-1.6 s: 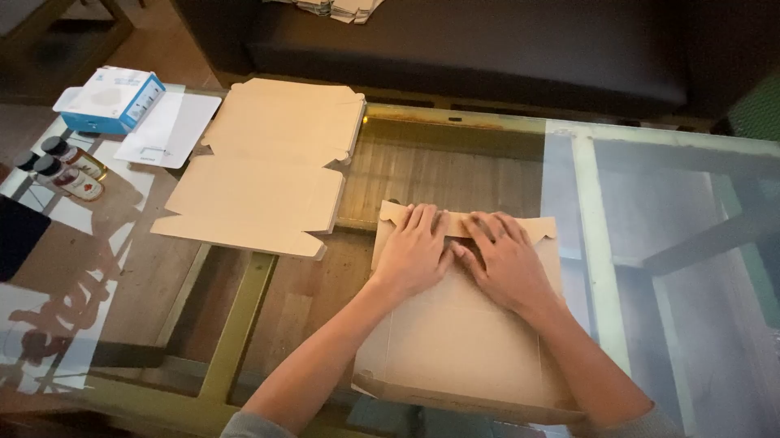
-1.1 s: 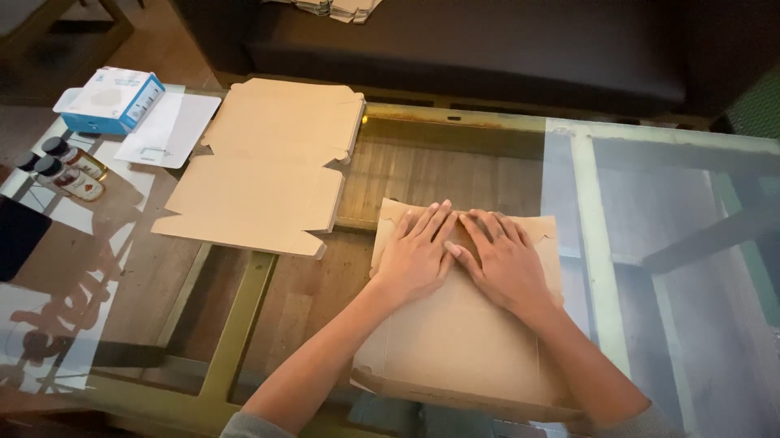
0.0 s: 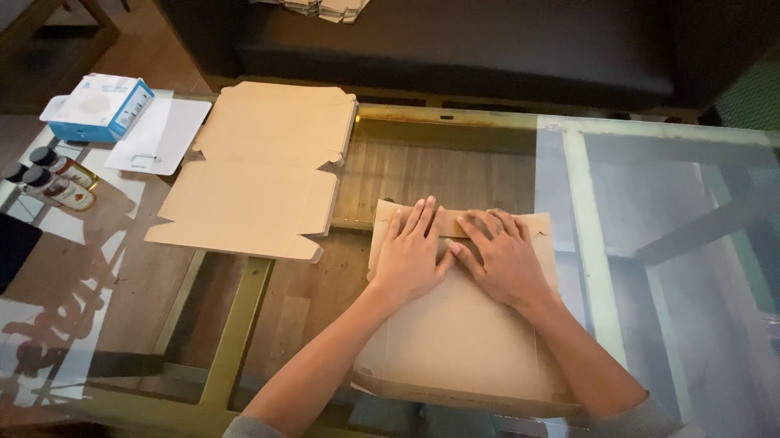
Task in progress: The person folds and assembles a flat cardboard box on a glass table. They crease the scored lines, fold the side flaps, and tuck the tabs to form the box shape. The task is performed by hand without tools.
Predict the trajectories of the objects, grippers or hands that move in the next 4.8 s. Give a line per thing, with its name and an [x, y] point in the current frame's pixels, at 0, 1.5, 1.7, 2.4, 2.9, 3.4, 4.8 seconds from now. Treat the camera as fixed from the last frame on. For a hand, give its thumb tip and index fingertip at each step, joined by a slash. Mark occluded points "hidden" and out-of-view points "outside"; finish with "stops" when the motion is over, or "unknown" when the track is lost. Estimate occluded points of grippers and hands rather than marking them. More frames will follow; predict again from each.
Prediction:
left hand: [451, 254]/[441, 211] [449, 256]/[442, 214] [449, 257]/[442, 215] [450, 258]/[445, 214] [449, 257]/[448, 216] [450, 258]/[448, 216] [452, 247]/[425, 211]
right hand: [456, 248]/[461, 222] [457, 246]/[460, 221] [456, 245]/[460, 221] [456, 245]/[460, 219] [457, 247]/[460, 217] [456, 247]/[457, 219] [461, 238]/[488, 214]

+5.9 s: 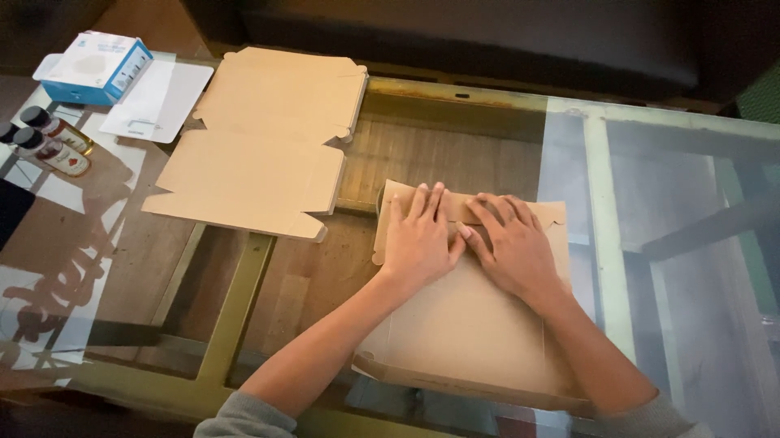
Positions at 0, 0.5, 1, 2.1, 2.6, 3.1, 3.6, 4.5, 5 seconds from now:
left hand: [458, 239]/[446, 195] [461, 235]/[435, 194] [465, 237]/[469, 202] [465, 237]/[457, 200] [467, 238]/[456, 198] [465, 240]/[453, 196] [461, 237]/[452, 199] [468, 245]/[465, 203] [468, 243]/[442, 193]
right hand: [465, 232]/[470, 204] [471, 228]/[493, 203] [472, 233]/[474, 197] [479, 231]/[467, 209] [476, 226]/[479, 206] [474, 227]/[472, 205] [468, 229]/[483, 204] [471, 230]/[473, 205] [476, 225]/[489, 203]

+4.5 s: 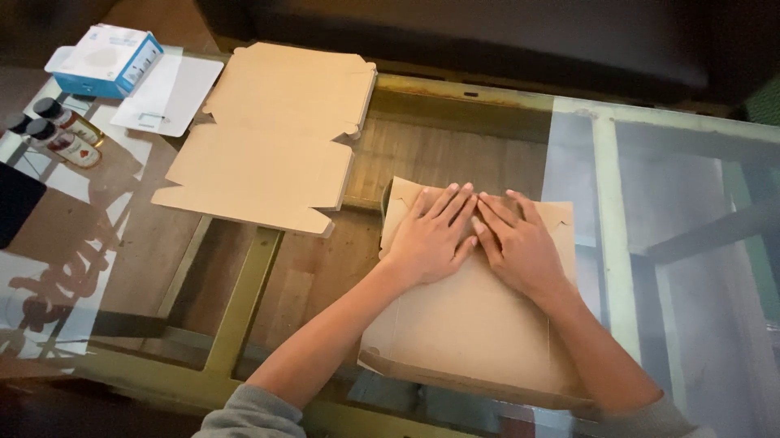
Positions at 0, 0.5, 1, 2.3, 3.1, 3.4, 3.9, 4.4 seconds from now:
partly folded brown cardboard box blank: [477, 288] [476, 288] [476, 287] [475, 285] [482, 298] [475, 323] [470, 326] [470, 337]
left hand: [475, 242]/[472, 200] [475, 239]/[449, 190] [476, 234]/[458, 191] [454, 219]/[445, 186] [450, 223]/[451, 201] [423, 300]/[436, 288] [431, 337]/[429, 309] [434, 398]/[428, 340]
right hand: [478, 227]/[480, 202] [483, 222]/[496, 200] [491, 220]/[498, 198] [494, 210]/[501, 199] [531, 237]/[543, 206] [538, 316]/[538, 304] [523, 344]/[513, 323] [491, 351]/[508, 327]

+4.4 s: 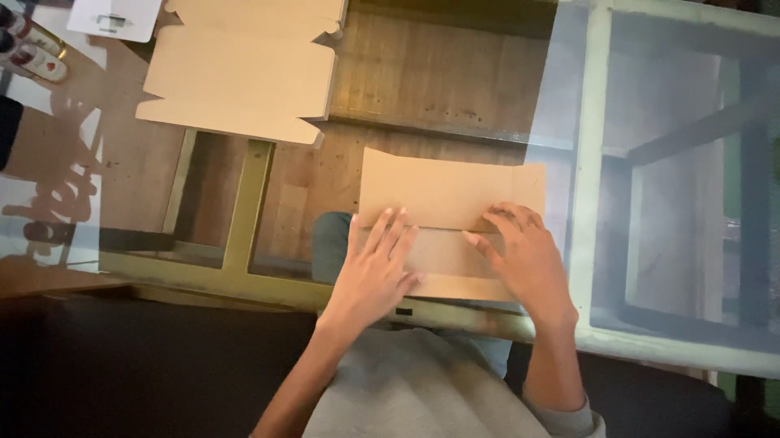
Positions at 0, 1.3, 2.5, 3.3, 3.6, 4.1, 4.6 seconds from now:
left hand: [418, 276]/[414, 231] [449, 199]/[431, 163] [435, 181]/[418, 155] [457, 200]/[445, 160] [458, 197]/[434, 155] [446, 200]/[431, 157] [445, 204]/[442, 163]
right hand: [467, 237]/[484, 219] [450, 199]/[465, 164] [449, 195]/[468, 154] [456, 202]/[461, 161] [463, 197]/[478, 160] [456, 194]/[490, 162] [455, 198]/[467, 166]

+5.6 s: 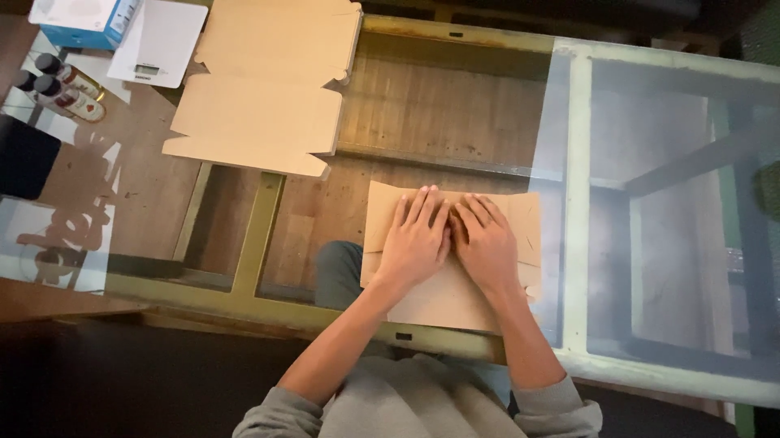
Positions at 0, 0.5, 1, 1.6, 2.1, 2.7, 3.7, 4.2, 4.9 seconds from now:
left hand: [448, 235]/[446, 204] [446, 226]/[447, 198] [445, 225]/[434, 194] [446, 225]/[420, 191] [446, 224]/[418, 188] [444, 230]/[449, 200] [446, 224]/[421, 193] [445, 231]/[451, 203] [445, 228]/[424, 195]
right hand: [452, 218]/[456, 205] [456, 222]/[456, 198] [457, 214]/[469, 197] [457, 213]/[487, 196] [457, 214]/[485, 196] [455, 222]/[453, 199] [464, 213]/[485, 198] [457, 224]/[454, 202] [459, 218]/[469, 202]

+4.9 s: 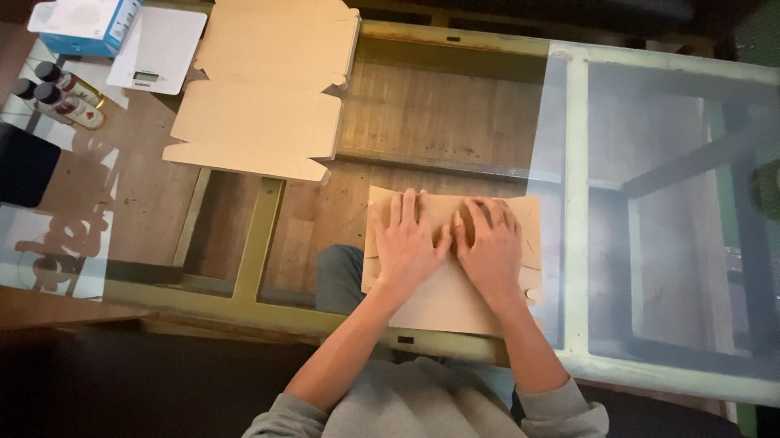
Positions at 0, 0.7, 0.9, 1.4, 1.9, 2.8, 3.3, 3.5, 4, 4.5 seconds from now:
partly folded brown cardboard box blank: [452, 260] [451, 262] [450, 261] [451, 260] [451, 262] [455, 241] [461, 175] stops
left hand: [444, 231]/[423, 198] [440, 230]/[422, 199] [441, 235]/[447, 210] [441, 231]/[422, 198] [439, 230]/[434, 201] [454, 212]/[445, 177] [462, 142]/[457, 115] [462, 141]/[457, 111] [455, 131]/[451, 128] [454, 137]/[458, 113]
right hand: [458, 221]/[468, 205] [457, 220]/[470, 205] [456, 226]/[453, 208] [459, 220]/[470, 204] [459, 222]/[469, 203] [463, 202]/[475, 186] [472, 134]/[470, 122] [467, 136]/[470, 116] [465, 130]/[468, 117] [464, 138]/[468, 121]

